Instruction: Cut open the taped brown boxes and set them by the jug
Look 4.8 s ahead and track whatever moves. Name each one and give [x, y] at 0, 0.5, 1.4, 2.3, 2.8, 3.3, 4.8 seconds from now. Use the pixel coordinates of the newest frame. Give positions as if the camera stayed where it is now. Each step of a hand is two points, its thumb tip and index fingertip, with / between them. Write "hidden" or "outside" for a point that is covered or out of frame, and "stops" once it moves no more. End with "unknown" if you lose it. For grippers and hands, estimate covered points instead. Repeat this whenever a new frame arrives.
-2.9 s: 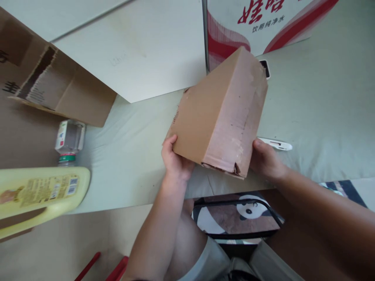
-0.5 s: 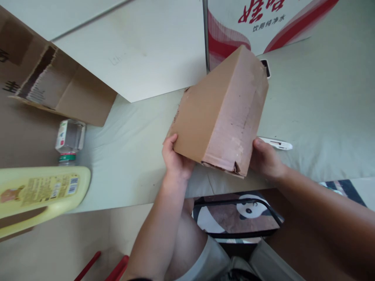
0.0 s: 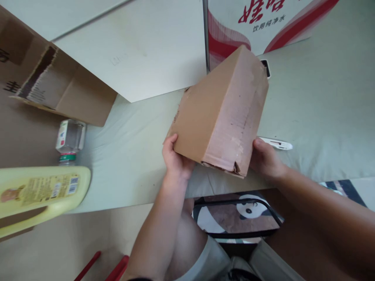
right hand: [250, 139]/[243, 147] [250, 139]/[244, 147] [250, 139]/[243, 146] [250, 139]/[243, 146] [251, 139]/[240, 146] [250, 139]/[228, 145] [249, 138]/[226, 143]

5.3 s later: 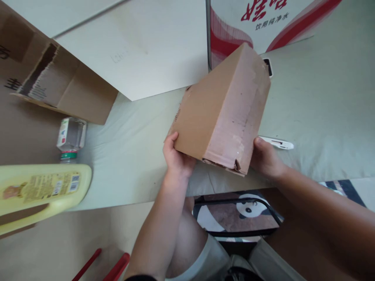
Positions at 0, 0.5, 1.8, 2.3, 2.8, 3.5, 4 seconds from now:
small brown cardboard box: [221, 112] [205, 109] [201, 104] [201, 104] [190, 103] [195, 113] [202, 119]
white utility knife: [274, 143] [274, 143] [274, 143] [274, 143] [252, 134] [246, 138] [268, 122]
left hand: [177, 130]/[183, 126] [167, 132]/[172, 121] [183, 134]/[177, 118] [171, 128]/[168, 119] [157, 126]/[161, 119] [159, 125]/[165, 120] [169, 125]/[174, 124]
right hand: [249, 137]/[227, 142] [237, 140]/[227, 129] [241, 143]/[243, 123] [238, 150]/[237, 140] [250, 138]/[242, 134] [252, 144]/[240, 138] [265, 125]/[255, 122]

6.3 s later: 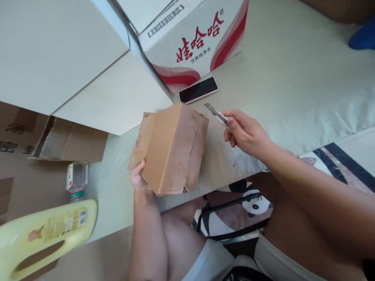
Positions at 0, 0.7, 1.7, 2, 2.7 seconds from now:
small brown cardboard box: [171, 148] [170, 146] [165, 140] [167, 137] [171, 134]
white utility knife: [219, 116] [211, 129] [216, 141] stops
left hand: [143, 159]/[147, 154] [149, 160]/[148, 153] [149, 158]/[149, 151] [155, 158]/[155, 156] [149, 164]/[154, 158]
right hand: [225, 117]/[214, 118] [217, 133]/[207, 124] [206, 156]/[196, 143] [200, 156]/[193, 136] [199, 139]/[207, 128]

